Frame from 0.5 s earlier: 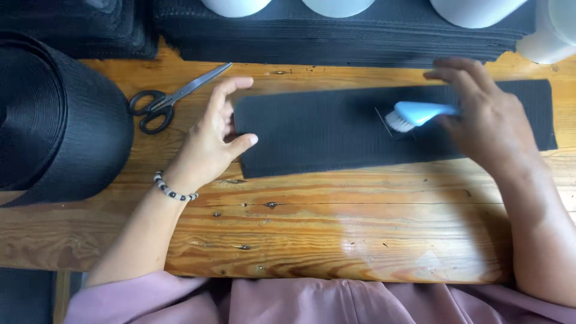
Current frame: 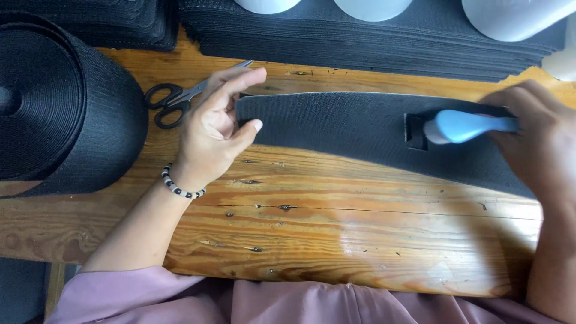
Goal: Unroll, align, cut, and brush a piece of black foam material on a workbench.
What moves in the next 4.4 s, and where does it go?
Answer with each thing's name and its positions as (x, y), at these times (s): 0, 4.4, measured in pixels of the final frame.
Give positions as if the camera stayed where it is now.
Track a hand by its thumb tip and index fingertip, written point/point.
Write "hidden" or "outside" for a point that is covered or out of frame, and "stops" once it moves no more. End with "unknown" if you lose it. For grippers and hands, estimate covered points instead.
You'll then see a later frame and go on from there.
black foam strip with logo: (400, 135) (382, 85)
left hand: (259, 120)/(261, 74) (205, 75)/(189, 88)

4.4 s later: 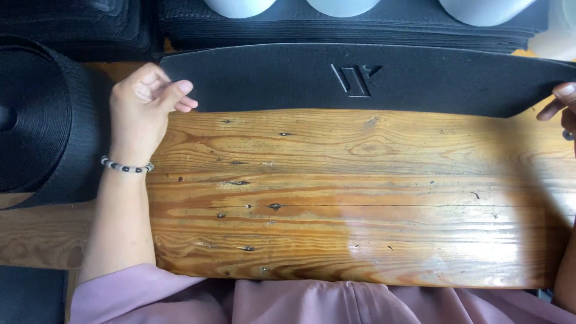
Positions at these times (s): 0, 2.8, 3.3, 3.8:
black foam strip with logo: (364, 79) (375, 90) (358, 107) (353, 122)
light blue brush: hidden hidden (572, 80) (552, 92)
left hand: (190, 81)/(175, 94) (202, 92)/(186, 108) (198, 108)/(181, 124) (197, 124)/(182, 139)

